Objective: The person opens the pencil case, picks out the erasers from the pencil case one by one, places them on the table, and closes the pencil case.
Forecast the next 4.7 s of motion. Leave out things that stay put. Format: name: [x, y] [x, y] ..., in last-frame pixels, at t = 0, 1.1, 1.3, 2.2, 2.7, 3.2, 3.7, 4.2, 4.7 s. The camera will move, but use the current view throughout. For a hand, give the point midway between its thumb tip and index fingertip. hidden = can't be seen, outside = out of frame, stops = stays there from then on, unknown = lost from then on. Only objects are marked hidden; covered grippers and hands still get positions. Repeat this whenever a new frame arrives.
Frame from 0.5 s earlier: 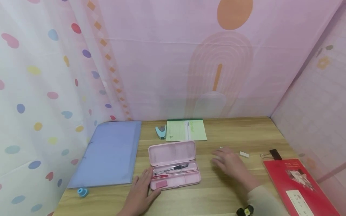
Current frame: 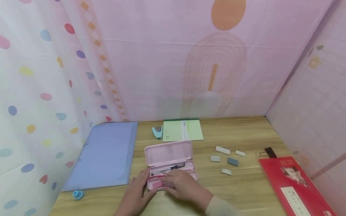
pink eraser: [157, 184] [156, 185] [157, 185] [229, 145] stops
pink pencil case: [171, 166] [171, 166] [171, 166] [171, 166] [171, 166] [171, 166] [171, 166] [171, 168] [172, 173]
right hand: [155, 183] [150, 185] [150, 184] [221, 143] [222, 142] [219, 140] [186, 140] [180, 145] [183, 165]

